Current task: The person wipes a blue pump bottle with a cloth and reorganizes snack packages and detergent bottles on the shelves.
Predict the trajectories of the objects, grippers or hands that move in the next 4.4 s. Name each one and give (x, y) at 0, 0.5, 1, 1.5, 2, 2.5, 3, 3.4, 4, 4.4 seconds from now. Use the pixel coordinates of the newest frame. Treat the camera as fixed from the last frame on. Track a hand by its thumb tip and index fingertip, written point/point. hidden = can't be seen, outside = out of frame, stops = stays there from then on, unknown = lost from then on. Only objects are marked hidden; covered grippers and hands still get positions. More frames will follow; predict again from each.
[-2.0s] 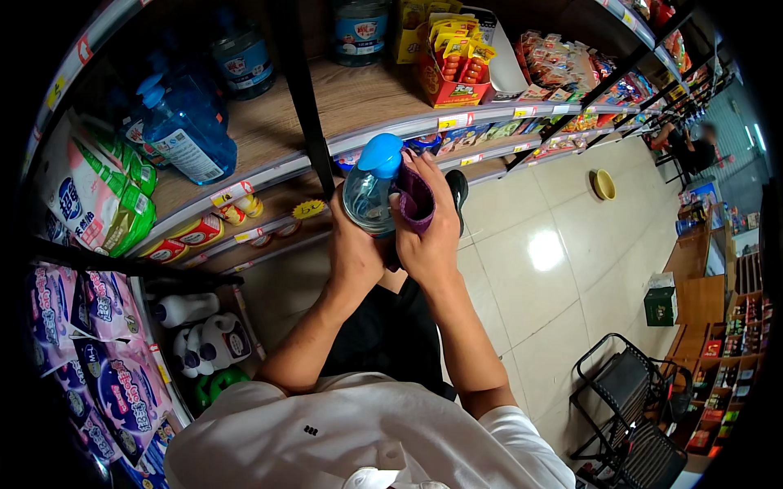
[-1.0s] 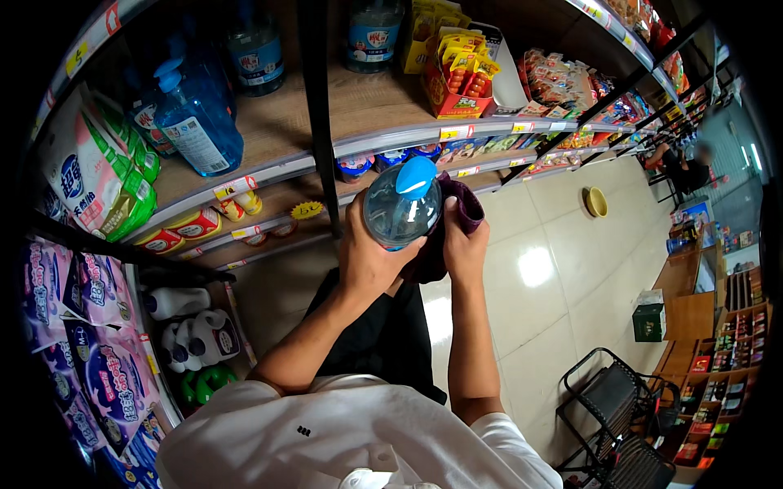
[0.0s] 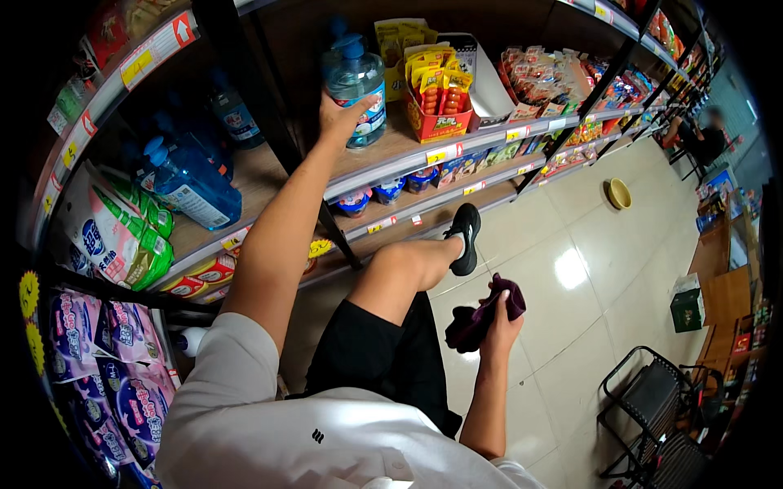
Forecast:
clear pump bottle with blue label: (356, 95) (347, 81) (356, 80) (360, 87) stops
dark purple cloth: (482, 314) (484, 330) (479, 331) (473, 300) (408, 276) (389, 263) (415, 290) (400, 285) (415, 265) (398, 294)
left hand: (373, 98)/(340, 80) (354, 83)/(319, 87) (354, 94)/(317, 86) (453, 330)/(457, 285) (400, 254)/(401, 264) (320, 215)/(351, 202) (340, 231)/(361, 220) (329, 232)/(349, 223) (323, 245)/(317, 209) (271, 264)/(262, 245)
right hand: (505, 290)/(494, 284) (502, 307)/(493, 302) (500, 310)/(490, 302) (524, 292)/(484, 250) (448, 243)/(413, 229) (470, 280)/(461, 250) (557, 306)/(502, 269) (498, 287)/(489, 277) (524, 266)/(536, 244) (587, 315)/(584, 306)

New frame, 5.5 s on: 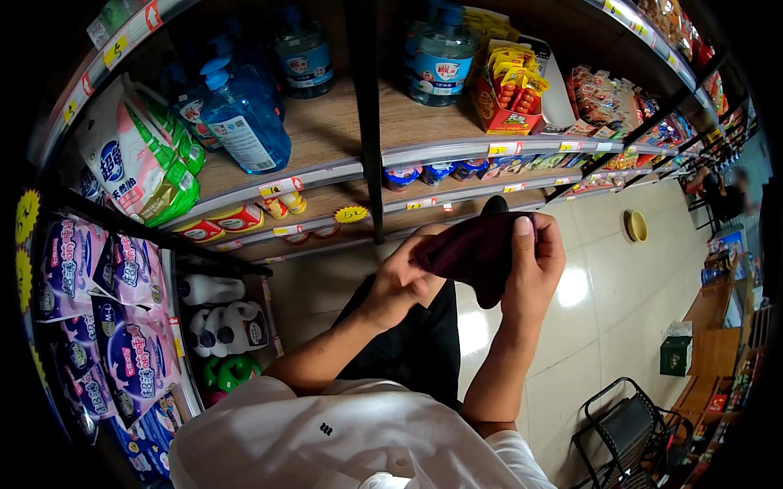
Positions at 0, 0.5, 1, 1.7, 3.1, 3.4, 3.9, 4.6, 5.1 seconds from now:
clear pump bottle with blue label: (303, 59) (303, 59) (303, 59) (303, 59) (314, 75) (325, 97) (325, 127) (453, 229) (441, 202)
dark purple cloth: (475, 253) (437, 276) (416, 300) (429, 259) (401, 259) (408, 261) (413, 257) (535, 274) (492, 209)
left hand: (425, 271)/(446, 235) (448, 227)/(430, 220) (444, 261)/(443, 256) (387, 128)/(383, 111) (333, 65)/(308, 44) (329, 83)/(304, 67) (335, 77)/(320, 62) (469, 211)/(456, 187) (460, 244)/(416, 168)
right hand: (523, 219)/(517, 226) (490, 253)/(448, 231) (451, 257)/(425, 244) (473, 247)/(438, 219) (435, 251)/(407, 232) (443, 254)/(416, 234) (450, 254)/(425, 233) (574, 284)/(561, 243) (494, 216)/(501, 172)

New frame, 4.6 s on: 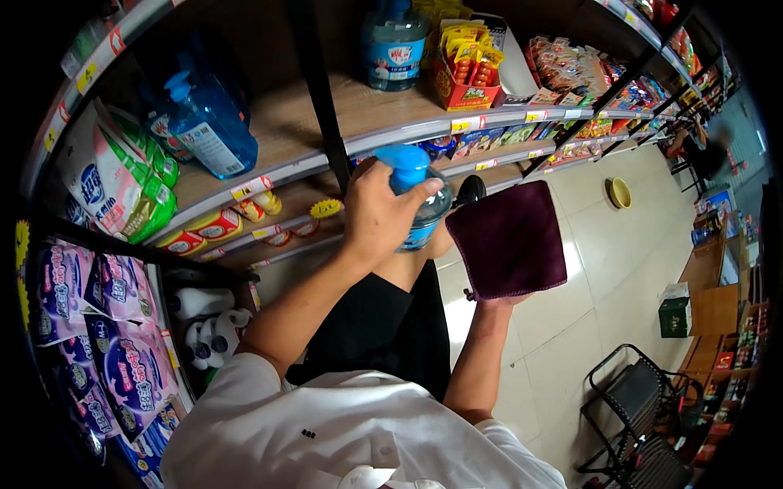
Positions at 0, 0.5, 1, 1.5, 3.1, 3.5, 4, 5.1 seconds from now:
clear pump bottle with blue label: (417, 203) (400, 177) (398, 176) (413, 185) (419, 205) (412, 214) (419, 198) (416, 184)
dark purple cloth: (509, 241) (452, 178) (426, 191) (456, 189) (443, 208) (436, 218) (445, 208) (439, 181)
left hand: (429, 182)/(414, 161) (427, 218)/(375, 150) (430, 224)/(387, 152) (429, 228)/(392, 157) (392, 230)/(440, 183) (382, 245)/(435, 208) (434, 244)/(421, 181) (454, 135)/(454, 137)
right hand: (551, 247)/(532, 207) (454, 184)/(458, 141) (421, 183)/(430, 150) (460, 172)/(454, 169) (431, 209)/(435, 166) (424, 226)/(424, 176) (427, 199)/(441, 158) (412, 187)/(452, 148)

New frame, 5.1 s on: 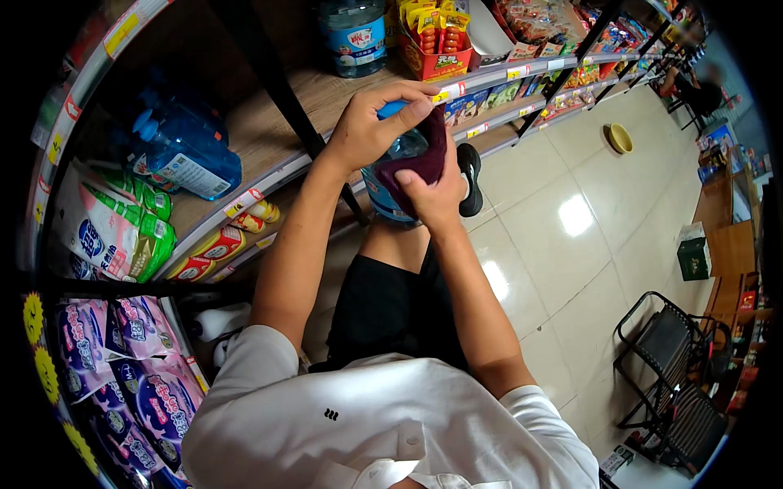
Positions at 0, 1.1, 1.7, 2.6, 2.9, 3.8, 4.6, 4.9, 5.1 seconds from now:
clear pump bottle with blue label: (394, 169) (416, 211) (426, 207) (386, 203) (384, 189) (411, 201) (401, 201) (399, 207) (397, 211)
dark purple cloth: (421, 159) (439, 167) (411, 163) (424, 171) (429, 178) (446, 169) (451, 130) (367, 205) (396, 206)
left hand: (424, 109)/(426, 111) (450, 189)/(435, 192) (476, 222)/(456, 175) (415, 167)/(408, 142) (392, 154)/(388, 132) (458, 214)/(409, 102) (427, 234)/(376, 164) (426, 237)/(391, 184) (420, 234)/(388, 178)
right hand: (393, 172)/(429, 122) (416, 140)/(397, 149) (422, 174)/(404, 171) (436, 143)/(410, 142) (416, 150)/(399, 144) (450, 148)/(430, 141) (422, 145)/(417, 110) (365, 194)/(382, 174) (365, 166)/(380, 164)

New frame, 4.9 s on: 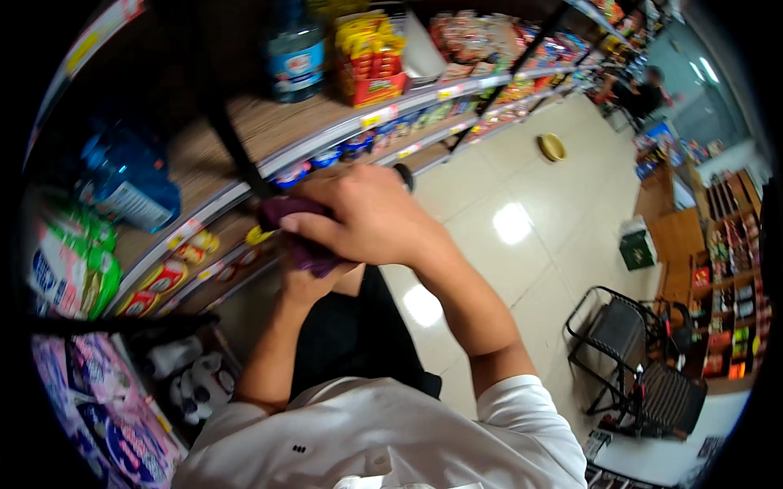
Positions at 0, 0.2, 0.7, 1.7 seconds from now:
dark purple cloth: (301, 236) (328, 234) (298, 189) (355, 185)
left hand: (360, 261)/(323, 212) (354, 258)/(320, 206) (346, 239)/(309, 190) (339, 232)/(315, 193)
right hand: (298, 225)/(314, 204) (297, 197)/(312, 194) (307, 154)/(314, 178) (334, 190)/(312, 167)

